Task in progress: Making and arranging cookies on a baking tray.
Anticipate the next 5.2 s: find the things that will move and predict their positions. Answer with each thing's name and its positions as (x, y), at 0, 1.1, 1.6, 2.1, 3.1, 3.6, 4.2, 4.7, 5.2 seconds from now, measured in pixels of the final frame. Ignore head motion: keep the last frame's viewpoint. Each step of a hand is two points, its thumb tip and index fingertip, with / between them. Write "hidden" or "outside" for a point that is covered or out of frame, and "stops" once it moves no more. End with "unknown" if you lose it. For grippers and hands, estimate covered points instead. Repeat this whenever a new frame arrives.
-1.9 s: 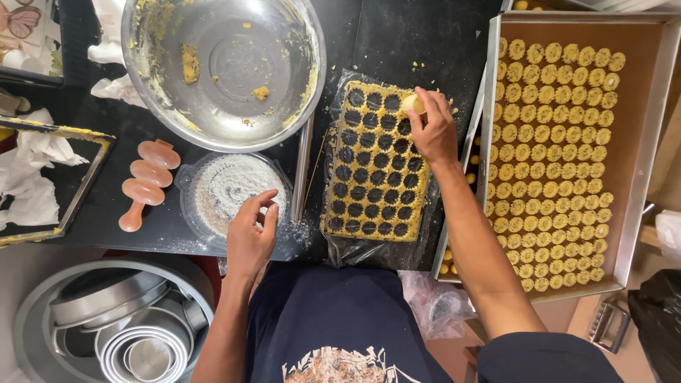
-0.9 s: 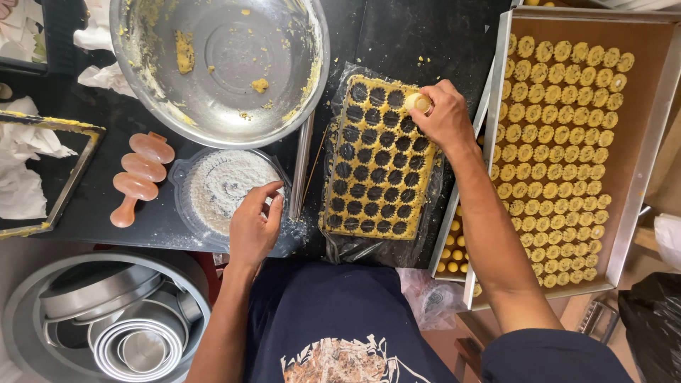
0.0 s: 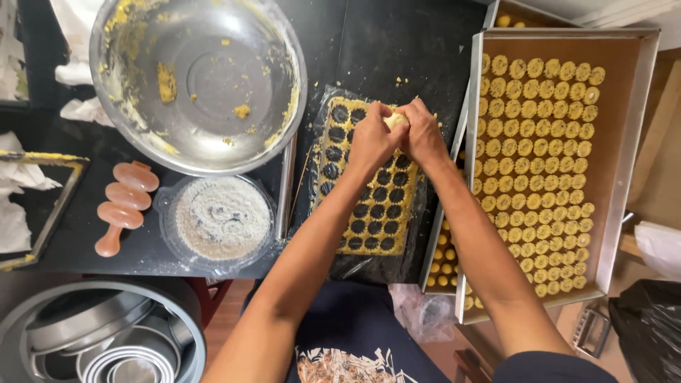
cream plunger cookie cutter: (397, 121) (391, 116) (430, 135) (481, 203) (502, 234) (497, 233) (493, 232) (478, 226) (481, 230)
round yellow fluted cookie: hidden hidden hidden (471, 207) (487, 242) (480, 238) (476, 236) (467, 231) (465, 230)
left hand: (406, 123)/(388, 115) (394, 117)/(382, 114) (399, 184)/(384, 160) (491, 226)/(486, 197) (502, 264)/(509, 242) (491, 256)/(497, 241) (483, 254)/(490, 231) (472, 250)/(475, 224) (463, 244)/(467, 213)
right hand: (395, 125)/(399, 113) (389, 128)/(400, 118) (436, 140)/(427, 128) (489, 198)/(482, 196) (499, 229)/(502, 223) (496, 230)/(496, 224) (497, 228)/(492, 222) (491, 230)/(488, 221) (495, 232)/(487, 213)

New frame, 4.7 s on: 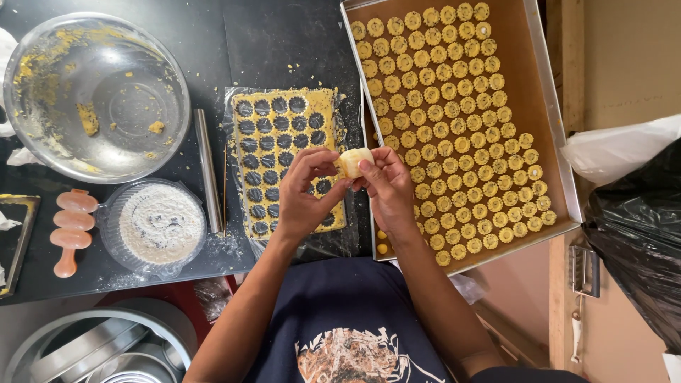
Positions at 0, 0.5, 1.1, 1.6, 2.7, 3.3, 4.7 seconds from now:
cream plunger cookie cutter: (356, 162) (356, 163) (352, 169) (364, 164) (497, 254) (493, 244) (263, 188)
round yellow fluted cookie: (340, 166) (336, 165) (338, 169) (323, 161) (521, 126) stops
left hand: (347, 182)/(336, 154) (339, 179)/(332, 148) (343, 184)/(342, 151) (314, 169)/(323, 139) (518, 126)/(531, 122) (516, 114)/(520, 119) (213, 209)/(208, 197)
right hand: (366, 161)/(368, 155) (364, 159)/(362, 147) (366, 157)/(358, 159) (382, 151)/(365, 157) (514, 259)/(499, 248) (511, 249)/(495, 237) (271, 179)/(265, 175)

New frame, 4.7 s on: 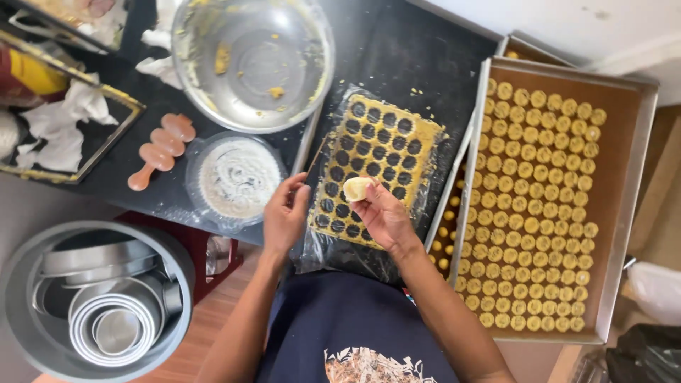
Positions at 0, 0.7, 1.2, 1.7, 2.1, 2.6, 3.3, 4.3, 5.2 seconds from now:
cream plunger cookie cutter: (358, 189) (444, 133) (426, 130) (425, 129) (425, 129) (426, 130) (427, 128) (415, 124) (450, 135)
left hand: (308, 190)/(305, 175) (287, 186)/(287, 175) (282, 176)/(282, 167) (286, 174)/(288, 166) (290, 172)/(292, 165) (298, 169)/(298, 162) (436, 127)/(423, 118) (417, 123)/(410, 119) (342, 185)/(340, 177)
right hand: (372, 186)/(362, 179) (443, 129)/(457, 128) (418, 136)/(437, 112) (439, 143)/(434, 109) (420, 136)/(430, 121) (421, 138)/(430, 125) (426, 133)/(429, 121) (417, 135)/(423, 125) (452, 133)/(454, 124)

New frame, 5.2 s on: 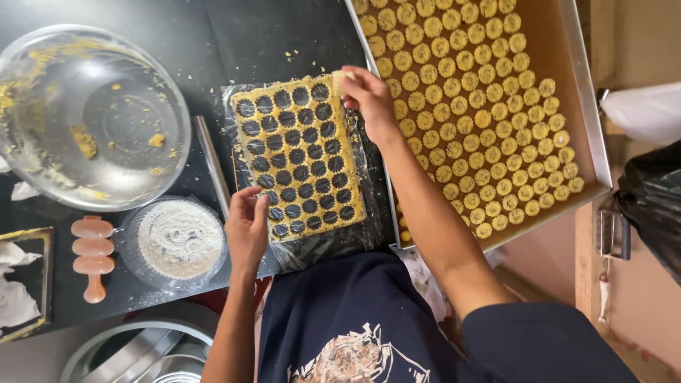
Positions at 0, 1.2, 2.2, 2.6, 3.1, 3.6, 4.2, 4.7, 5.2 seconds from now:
cream plunger cookie cutter: (344, 82) (394, 152) (394, 163) (388, 167) (383, 168) (382, 170) stops
round yellow fluted cookie: hidden (380, 164) (383, 176) (374, 176) (367, 175) (364, 177) stops
left hand: (264, 197)/(260, 190) (399, 182)/(386, 146) (392, 188)/(387, 171) (382, 190)/(377, 174) (378, 190)/(367, 161) (376, 191)/(364, 166) (377, 197)/(368, 167) stops
right hand: (342, 80)/(342, 67) (403, 154)/(408, 144) (400, 166)/(405, 161) (393, 167)/(397, 164) (387, 173)/(393, 156) (389, 172)/(390, 152) (386, 178)/(389, 151) (384, 179)/(387, 152) (393, 173)/(386, 148)

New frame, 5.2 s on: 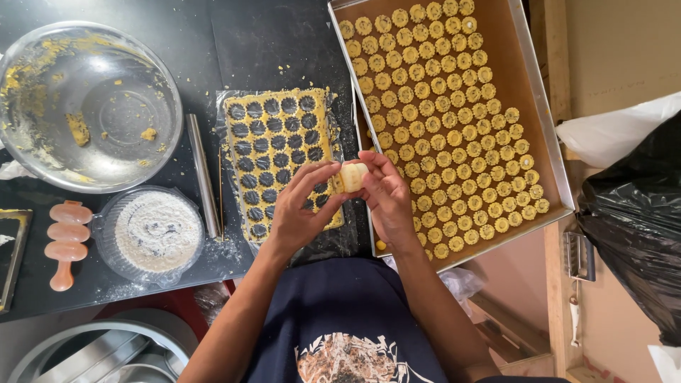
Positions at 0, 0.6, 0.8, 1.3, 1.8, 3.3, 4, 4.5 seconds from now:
cream plunger cookie cutter: (354, 176) (355, 179) (353, 178) (356, 172) (425, 190) (502, 232) (311, 218) (275, 288)
round yellow fluted cookie: (337, 181) (336, 184) (334, 183) (329, 176) (377, 153) (505, 101) hidden hidden
left hand: (347, 198)/(338, 164) (347, 203)/(337, 167) (345, 201)/(336, 169) (335, 190)/(327, 158) (380, 156)/(376, 140) (512, 91)/(512, 88) (310, 287)/(308, 277) (249, 292)/(260, 275)
right hand: (366, 175)/(361, 154) (356, 187)/(359, 156) (352, 189)/(357, 156) (360, 179)/(361, 154) (430, 194)/(422, 180) (502, 240)/(497, 229) (309, 220)/(303, 204) (233, 307)/(218, 286)

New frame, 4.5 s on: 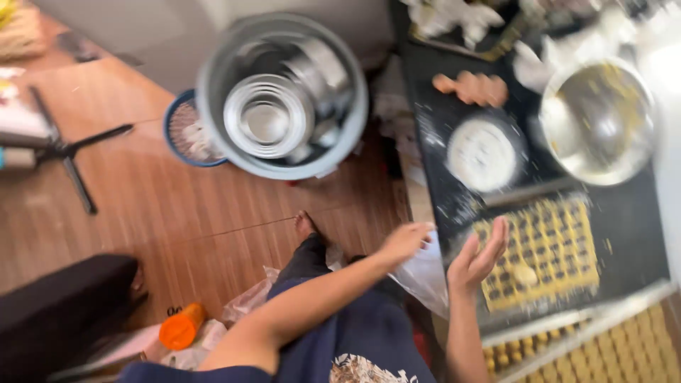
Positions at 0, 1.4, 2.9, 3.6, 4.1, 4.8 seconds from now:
left hand: (431, 226)/(436, 231) (31, 205)/(42, 210) outside outside outside outside
right hand: (474, 230)/(501, 218) (199, 145)/(203, 147) outside unknown

